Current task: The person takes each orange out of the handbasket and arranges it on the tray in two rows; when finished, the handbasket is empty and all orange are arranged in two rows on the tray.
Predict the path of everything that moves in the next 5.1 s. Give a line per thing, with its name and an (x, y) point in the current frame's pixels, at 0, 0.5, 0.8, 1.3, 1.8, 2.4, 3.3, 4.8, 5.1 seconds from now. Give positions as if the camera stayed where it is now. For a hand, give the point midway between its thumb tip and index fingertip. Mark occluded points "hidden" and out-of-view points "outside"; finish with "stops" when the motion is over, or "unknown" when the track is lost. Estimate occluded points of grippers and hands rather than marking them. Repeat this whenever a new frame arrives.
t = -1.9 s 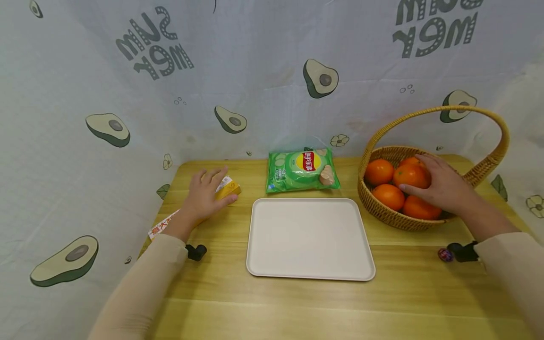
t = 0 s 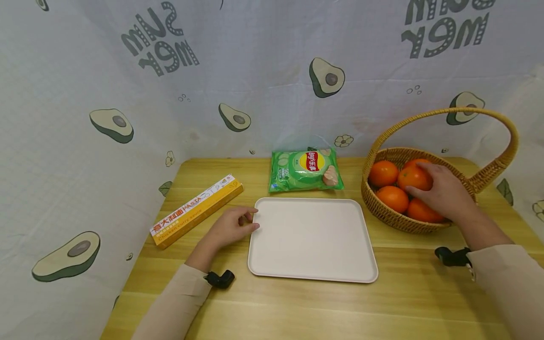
orange: (415, 180) (416, 176) (414, 176) (408, 177) (396, 180) (362, 188) (312, 197) (274, 205) (268, 204)
right hand: (424, 175) (427, 171) (427, 169) (422, 172) (410, 177) (375, 185) (323, 194) (283, 202) (278, 200)

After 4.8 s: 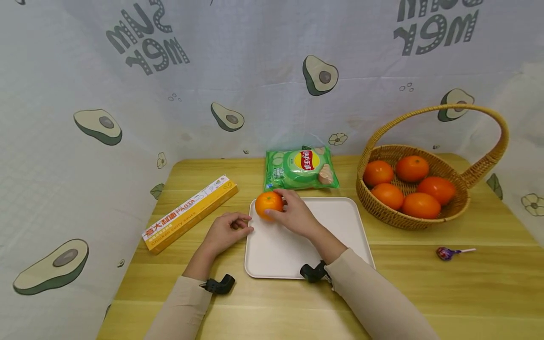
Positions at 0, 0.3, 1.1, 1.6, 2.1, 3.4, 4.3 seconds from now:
right hand: (279, 202) (274, 201) (270, 199) (271, 199) (279, 194) (370, 178) (400, 186)

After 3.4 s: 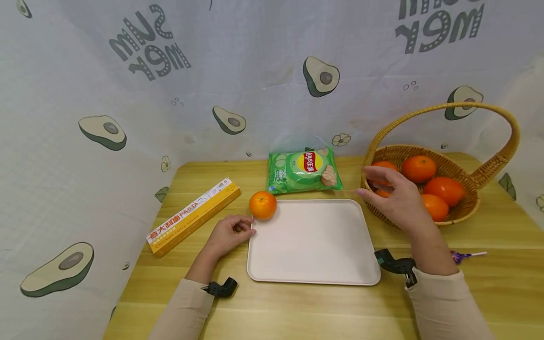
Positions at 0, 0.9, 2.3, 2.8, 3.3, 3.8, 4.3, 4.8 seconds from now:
orange: (387, 195) (387, 195) (394, 198) (394, 196) (397, 192) (393, 180) (367, 178) (327, 190)
right hand: (373, 180) (405, 187) (401, 193) (401, 192) (405, 187) (408, 176) (382, 176) (339, 188)

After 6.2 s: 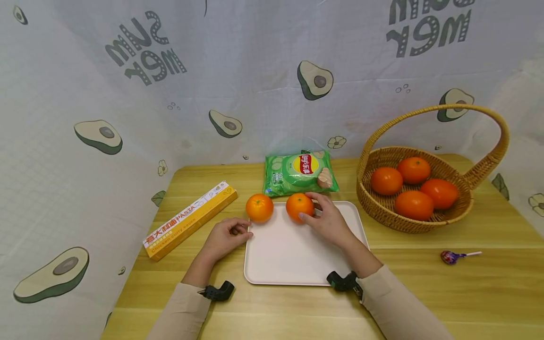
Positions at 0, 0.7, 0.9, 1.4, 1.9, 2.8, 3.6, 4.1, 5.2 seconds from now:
right hand: (314, 205) (315, 204) (319, 200) (336, 191) (365, 182) (416, 184) (416, 195) (415, 197) (415, 200)

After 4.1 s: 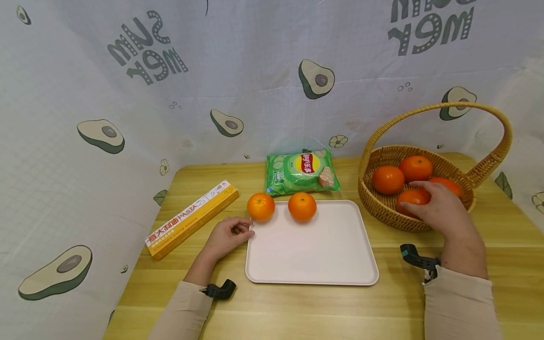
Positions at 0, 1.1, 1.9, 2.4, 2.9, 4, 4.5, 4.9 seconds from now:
orange: (415, 202) (412, 201) (410, 197) (406, 189) (398, 184) (378, 185) (362, 188) (354, 190)
right hand: (417, 196) (417, 199) (419, 189) (417, 182) (414, 178) (392, 180) (375, 184) (363, 186)

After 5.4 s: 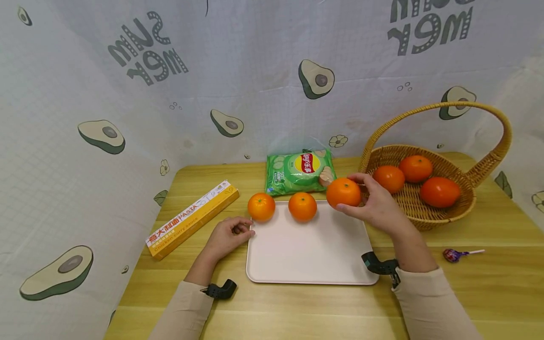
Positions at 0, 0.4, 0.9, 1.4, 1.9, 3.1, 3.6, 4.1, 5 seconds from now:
orange: (343, 195) (337, 198) (339, 199) (342, 202) (343, 205) (347, 209) stops
right hand: (353, 192) (345, 195) (347, 195) (351, 196) (352, 198) (356, 195) (373, 183) (400, 182) (436, 186)

